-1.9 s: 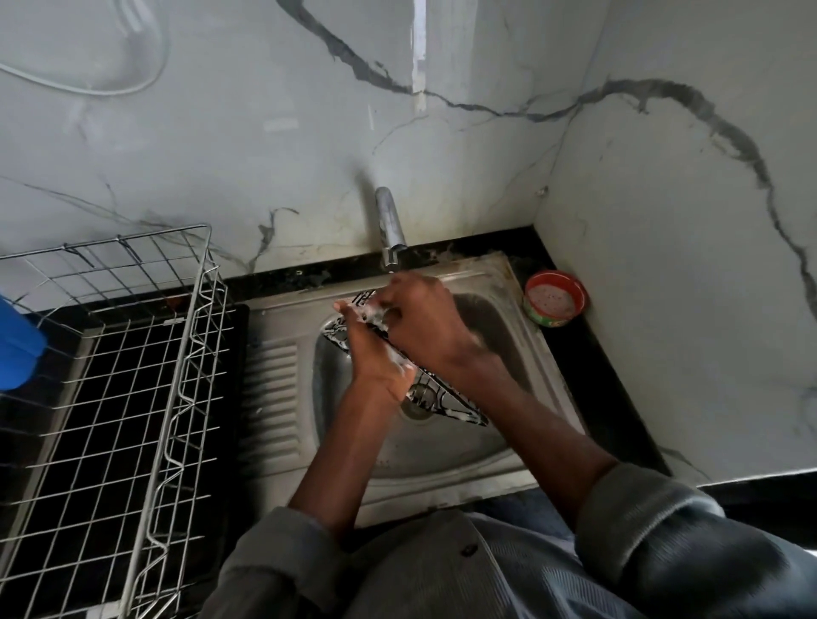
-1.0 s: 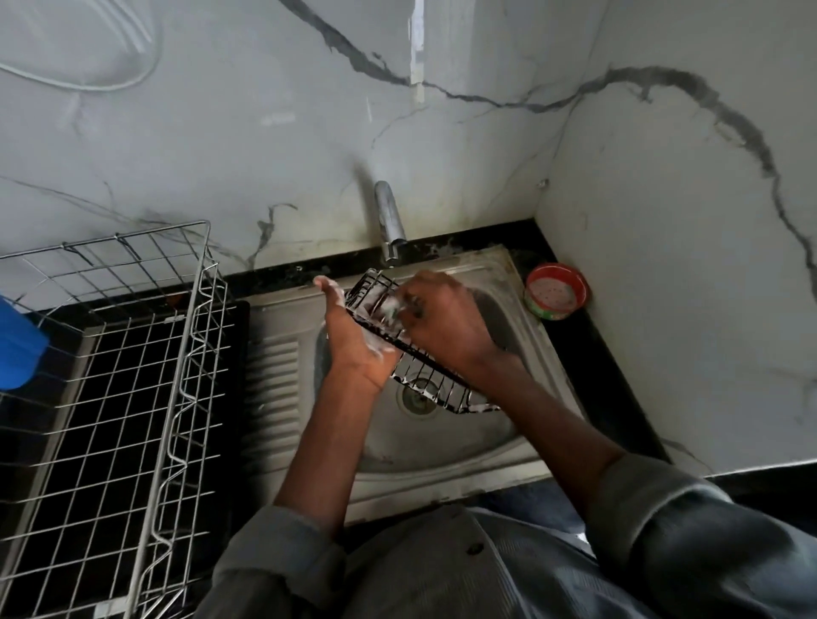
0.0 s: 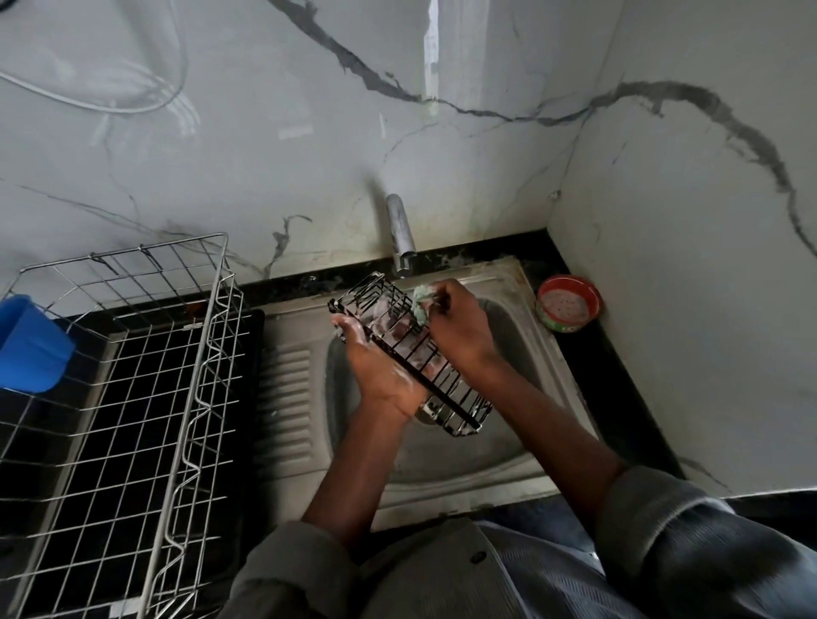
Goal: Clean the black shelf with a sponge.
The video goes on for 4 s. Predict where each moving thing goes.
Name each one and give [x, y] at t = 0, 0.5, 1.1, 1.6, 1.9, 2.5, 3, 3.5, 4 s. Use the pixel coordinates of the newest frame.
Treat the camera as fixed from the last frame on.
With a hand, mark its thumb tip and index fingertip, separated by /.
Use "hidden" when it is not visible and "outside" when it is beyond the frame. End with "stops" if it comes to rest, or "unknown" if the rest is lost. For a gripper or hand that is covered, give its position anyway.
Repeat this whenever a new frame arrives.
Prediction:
black wire shelf basket: [412, 354] [407, 339] [406, 357] [404, 362] [407, 367] [410, 359] [404, 358] [408, 366] [403, 376]
soapy green sponge: [424, 301] [417, 288] [384, 334] [408, 325] [399, 325] [388, 351] [409, 348] [420, 317] [399, 362]
left hand: [339, 311]/[404, 303] [330, 303]/[384, 288] [331, 295]/[384, 299] [327, 296]/[388, 293] [331, 304]/[391, 300] [330, 295]/[388, 296] [315, 297]/[368, 298] [324, 306]/[381, 298] [326, 319]/[387, 309]
right hand: [433, 305]/[426, 292] [432, 292]/[426, 272] [404, 337]/[386, 325] [415, 331]/[402, 321] [421, 327]/[399, 311] [394, 347]/[381, 341] [415, 348]/[399, 343] [432, 325]/[408, 308] [414, 360]/[394, 352]

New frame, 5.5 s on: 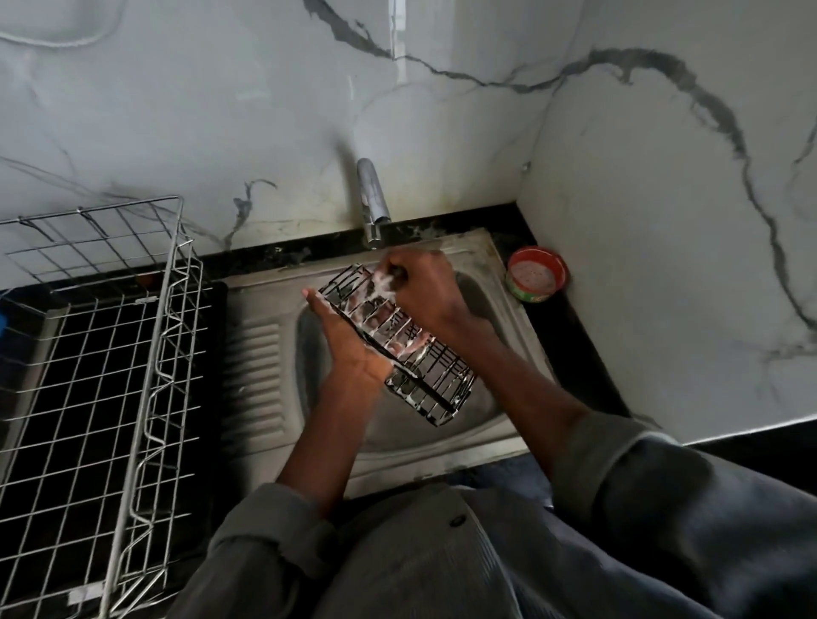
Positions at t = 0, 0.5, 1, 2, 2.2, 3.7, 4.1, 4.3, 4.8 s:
black wire shelf basket: [400, 342] [391, 347] [378, 338] [359, 304] [364, 318] [354, 340] [362, 330] [359, 323] [370, 320]
soapy green sponge: [383, 283] [360, 324] [428, 304] [374, 314] [369, 314] [364, 328] [402, 298] [425, 294] [406, 291]
left hand: [317, 287]/[373, 285] [316, 285]/[373, 277] [282, 302]/[349, 290] [343, 298]/[388, 288] [341, 299]/[385, 290] [318, 304]/[349, 302] [318, 289]/[337, 295] [332, 270]/[357, 280] [357, 295]/[390, 301]
right hand: [395, 283]/[379, 275] [373, 322]/[357, 319] [430, 306]/[418, 300] [401, 318]/[373, 306] [387, 307]/[367, 297] [375, 329]/[360, 327] [418, 302]/[401, 283] [435, 301]/[421, 279] [411, 299]/[396, 284]

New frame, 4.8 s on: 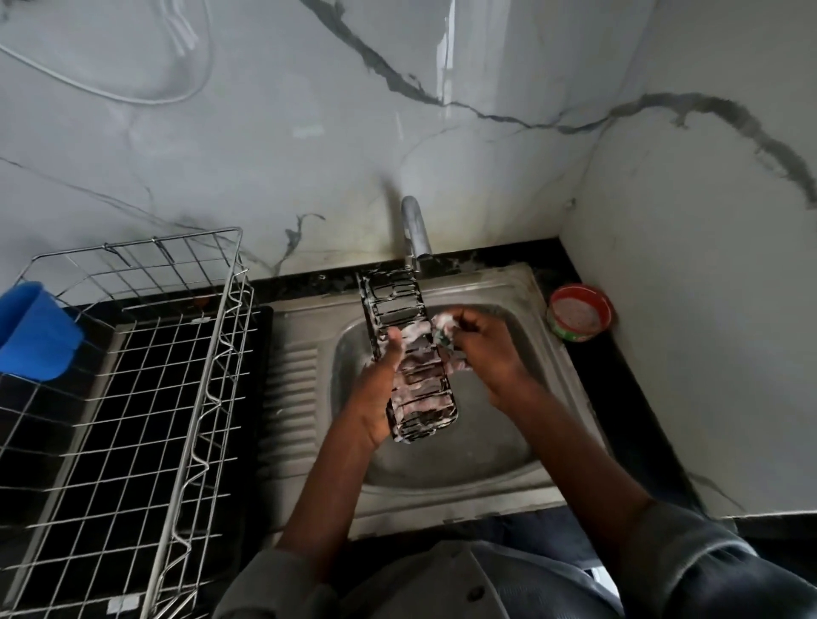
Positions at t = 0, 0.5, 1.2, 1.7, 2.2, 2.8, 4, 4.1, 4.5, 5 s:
black wire shelf basket: [407, 355] [423, 360] [423, 352] [450, 381] [460, 356] [478, 378] [485, 377] [484, 378] [477, 372] [478, 379]
soapy green sponge: [444, 328] [461, 318] hidden hidden [454, 307] [430, 345] [449, 340] [441, 338] [439, 347] [445, 321]
left hand: [397, 330]/[428, 337] [475, 379]/[477, 380] [484, 390]/[462, 369] [405, 331]/[398, 332] [378, 309]/[410, 321] [390, 328]/[428, 341] [404, 327]/[428, 343] [405, 327]/[428, 340] [397, 327]/[431, 340] [408, 324]/[425, 339]
right hand: [449, 335]/[435, 321] [442, 319]/[468, 317] [481, 322]/[488, 340] [478, 321]/[483, 337] [448, 318]/[449, 301] [434, 353]/[434, 318] [453, 341]/[446, 335] [451, 336]/[445, 327] [462, 366]/[446, 331] [463, 332]/[455, 319]

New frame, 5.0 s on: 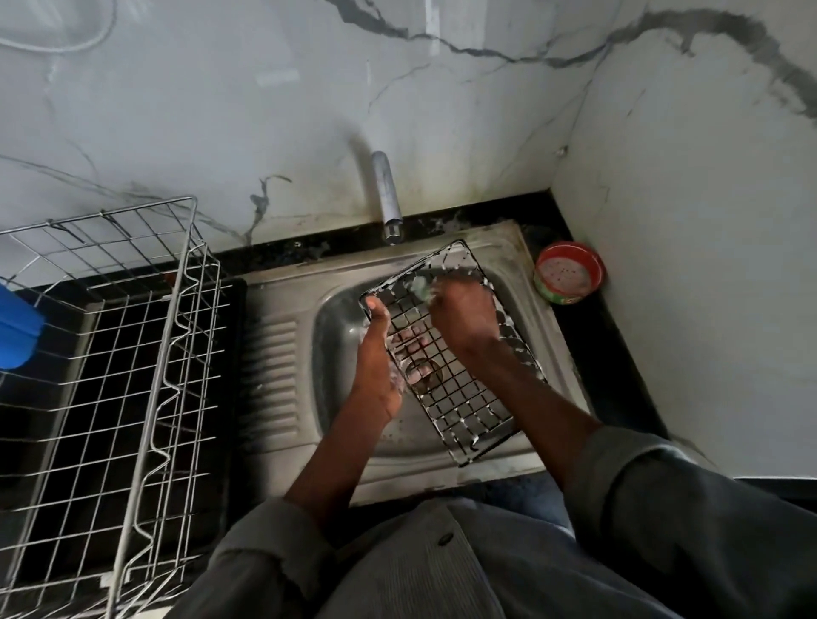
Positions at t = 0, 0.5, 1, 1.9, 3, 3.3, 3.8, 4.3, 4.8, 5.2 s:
black wire shelf basket: [454, 352] [466, 353] [480, 352] [466, 351] [459, 349] [452, 344] [435, 329] [429, 341] [398, 323] [398, 332]
soapy green sponge: [423, 290] [405, 324] hidden hidden [417, 326] [403, 349] [424, 341] [443, 334] [437, 318] [428, 312]
left hand: [376, 298]/[400, 311] [380, 297]/[406, 307] [398, 298]/[416, 311] [388, 299]/[403, 316] [382, 302]/[401, 313] [385, 298]/[396, 309] [368, 299]/[378, 304] [354, 301]/[371, 305] [320, 285]/[341, 295] [334, 280]/[347, 293]
right hand: [442, 301]/[432, 287] [424, 335]/[408, 314] [416, 333]/[410, 321] [411, 336]/[400, 331] [433, 338]/[420, 325] [419, 352]/[409, 348] [464, 339]/[454, 325] [451, 350]/[444, 330] [453, 332]/[437, 315] [457, 334]/[428, 321]

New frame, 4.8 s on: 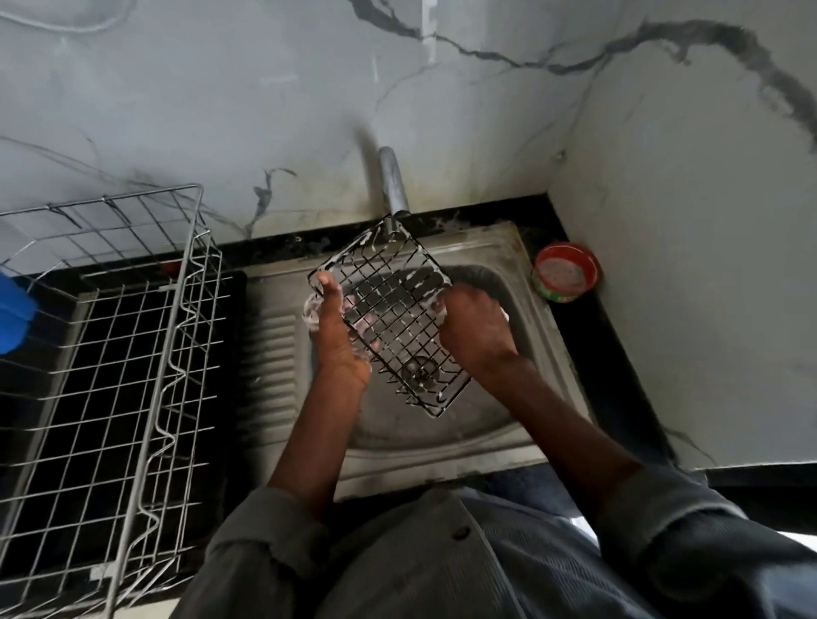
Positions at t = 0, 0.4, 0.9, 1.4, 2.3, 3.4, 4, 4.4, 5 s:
black wire shelf basket: [403, 314] [403, 322] [404, 319] [418, 315] [427, 314] [415, 329] [456, 347] [434, 338] [457, 343]
soapy green sponge: [440, 310] [432, 304] [436, 296] [389, 345] [402, 348] [402, 347] [396, 370] [400, 357] [381, 318]
left hand: [328, 273]/[347, 285] [342, 269]/[352, 284] [403, 323]/[382, 326] [386, 313]/[381, 320] [400, 316]/[402, 327] [369, 324]/[381, 328] [416, 330]/[422, 350] [409, 287]/[388, 288] [381, 304]/[393, 314]
right hand: [456, 324]/[441, 307] [460, 326]/[432, 313] [453, 308]/[434, 300] [402, 357]/[396, 349] [405, 360]/[405, 355] [404, 359]/[394, 343] [410, 390]/[393, 368] [412, 380]/[396, 347] [398, 329]/[388, 312]

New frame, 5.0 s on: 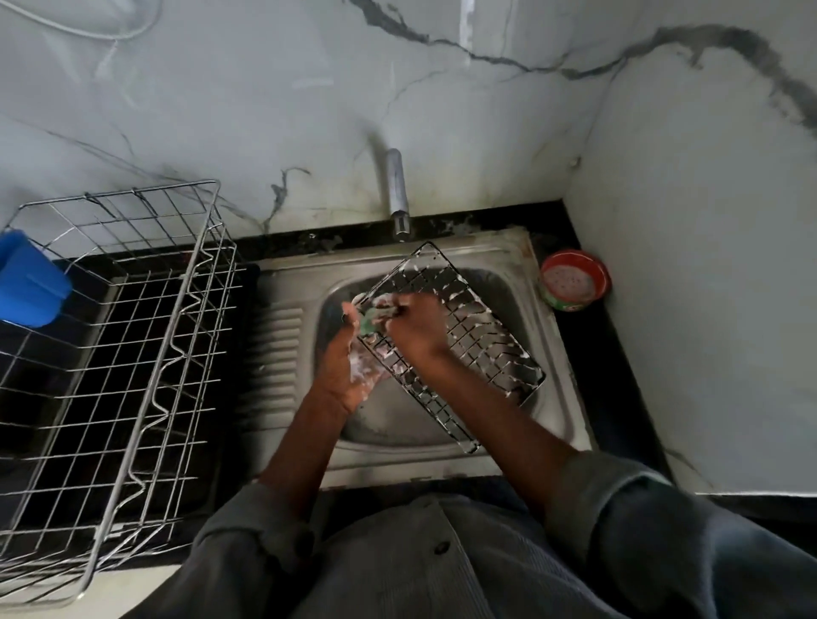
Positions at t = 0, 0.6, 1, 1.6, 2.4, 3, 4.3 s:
black wire shelf basket: [447, 345] [432, 357] [435, 346] [430, 343] [416, 334] [409, 326] [394, 325]
soapy green sponge: [375, 315] [374, 323] [378, 313] [373, 333] [390, 359] [387, 352] [402, 385]
left hand: [369, 300]/[389, 312] [328, 309]/[382, 313] [338, 300]/[389, 300] [327, 296]/[379, 302] [299, 309]/[355, 302] [298, 306]/[342, 304] [283, 312]/[335, 302]
right hand: [391, 327]/[383, 309] [384, 334]/[389, 316] [390, 324]/[387, 317] [383, 343]/[381, 334] [410, 359]/[397, 344] [403, 369]/[391, 357] [417, 386]/[406, 385]

